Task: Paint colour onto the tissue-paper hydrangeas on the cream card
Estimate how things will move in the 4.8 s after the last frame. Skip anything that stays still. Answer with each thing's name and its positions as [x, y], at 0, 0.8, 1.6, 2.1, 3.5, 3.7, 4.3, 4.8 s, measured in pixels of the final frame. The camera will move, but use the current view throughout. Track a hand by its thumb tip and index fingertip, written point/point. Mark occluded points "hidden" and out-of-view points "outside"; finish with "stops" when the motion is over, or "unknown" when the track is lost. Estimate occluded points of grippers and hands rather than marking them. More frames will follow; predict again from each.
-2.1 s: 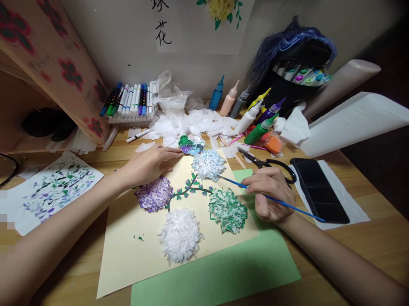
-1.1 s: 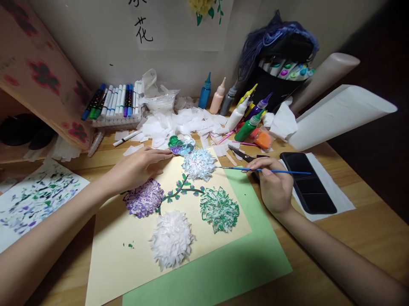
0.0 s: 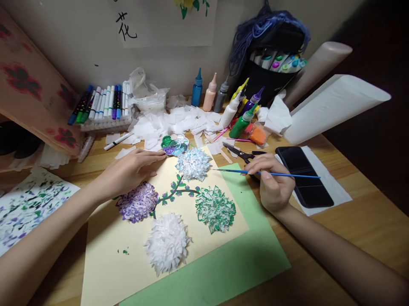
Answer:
thin blue paintbrush: [266, 173] [258, 172] [211, 137] [202, 136] [197, 140] [197, 139] [202, 133] [203, 136]
right hand: [259, 169]/[248, 174] [250, 169]/[241, 174] [205, 135]/[198, 145] [198, 134]/[193, 145] [188, 142]/[185, 151] [186, 141]/[182, 149] [195, 131]/[189, 141] [195, 135]/[190, 143]

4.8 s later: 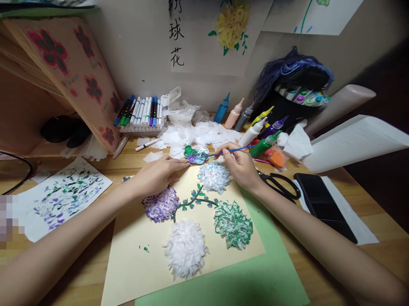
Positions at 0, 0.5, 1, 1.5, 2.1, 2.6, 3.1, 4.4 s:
thin blue paintbrush: [230, 151] [229, 151] [288, 188] [278, 192] [279, 191] [282, 192] [288, 192] [283, 187]
right hand: [223, 149]/[216, 155] [222, 149]/[215, 155] [283, 184]/[274, 184] [274, 189]/[265, 190] [276, 188]/[266, 191] [279, 188]/[268, 189] [280, 188]/[270, 189] [277, 182]/[265, 181]

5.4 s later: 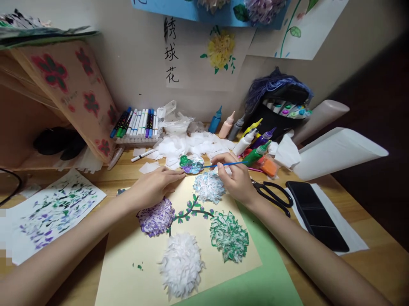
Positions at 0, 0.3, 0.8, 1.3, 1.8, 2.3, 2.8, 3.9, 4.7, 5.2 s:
thin blue paintbrush: [224, 165] [222, 163] [222, 162] [223, 159] [222, 160] [223, 160] [223, 161] [265, 190] [269, 190] [268, 196]
right hand: [218, 164]/[211, 165] [217, 162]/[213, 169] [216, 161]/[212, 167] [220, 157]/[215, 164] [219, 157]/[215, 163] [220, 156]/[216, 163] [220, 156]/[216, 163] [265, 186]/[259, 187] [264, 186]/[258, 186] [265, 192]/[254, 192]

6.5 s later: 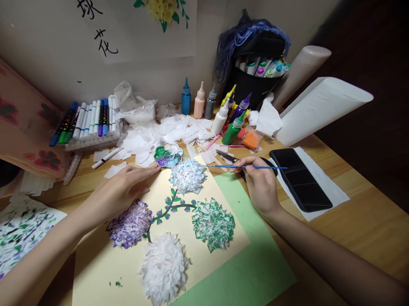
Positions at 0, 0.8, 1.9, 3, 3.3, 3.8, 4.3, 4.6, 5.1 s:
thin blue paintbrush: [248, 167] [210, 148] [193, 143] [195, 147] [196, 145] [196, 144] [194, 142] stops
right hand: [243, 165]/[237, 165] [211, 143]/[203, 155] [190, 134]/[188, 148] [194, 138]/[192, 149] [194, 139]/[191, 149] [192, 139]/[194, 148] [191, 138]/[187, 146] [194, 137]/[192, 145] [189, 139]/[184, 147]

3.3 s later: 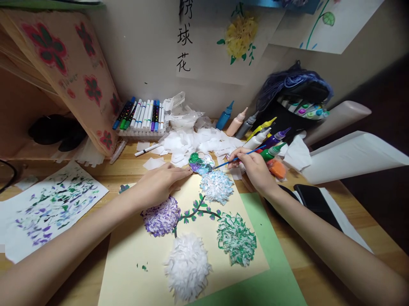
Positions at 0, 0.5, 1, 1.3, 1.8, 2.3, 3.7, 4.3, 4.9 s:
thin blue paintbrush: [236, 159] [236, 158] [234, 155] [236, 155] [233, 154] [233, 155] [233, 155] [273, 170] [276, 192]
right hand: [235, 153]/[230, 161] [234, 153]/[233, 161] [231, 151]/[226, 158] [235, 151]/[232, 158] [229, 152]/[223, 158] [237, 151]/[231, 154] [232, 148]/[228, 155] [276, 166]/[269, 167] [277, 188]/[268, 190]

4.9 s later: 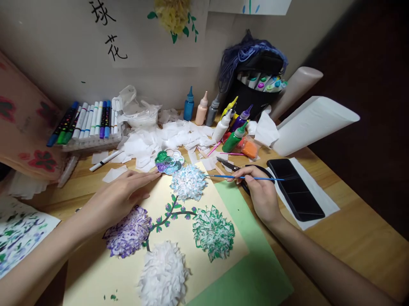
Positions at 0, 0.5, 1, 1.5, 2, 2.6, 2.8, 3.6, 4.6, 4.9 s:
thin blue paintbrush: [244, 178] [252, 183] [240, 187] [240, 188] [242, 192] [247, 196] [238, 194] [201, 166] [198, 159] [196, 160]
right hand: [244, 173]/[237, 177] [252, 180]/[243, 183] [237, 184]/[228, 183] [235, 187]/[225, 184] [236, 192]/[226, 188] [240, 193]/[229, 190] [237, 195]/[226, 191] [197, 166]/[188, 169] [194, 157]/[188, 165] [193, 158]/[188, 167]

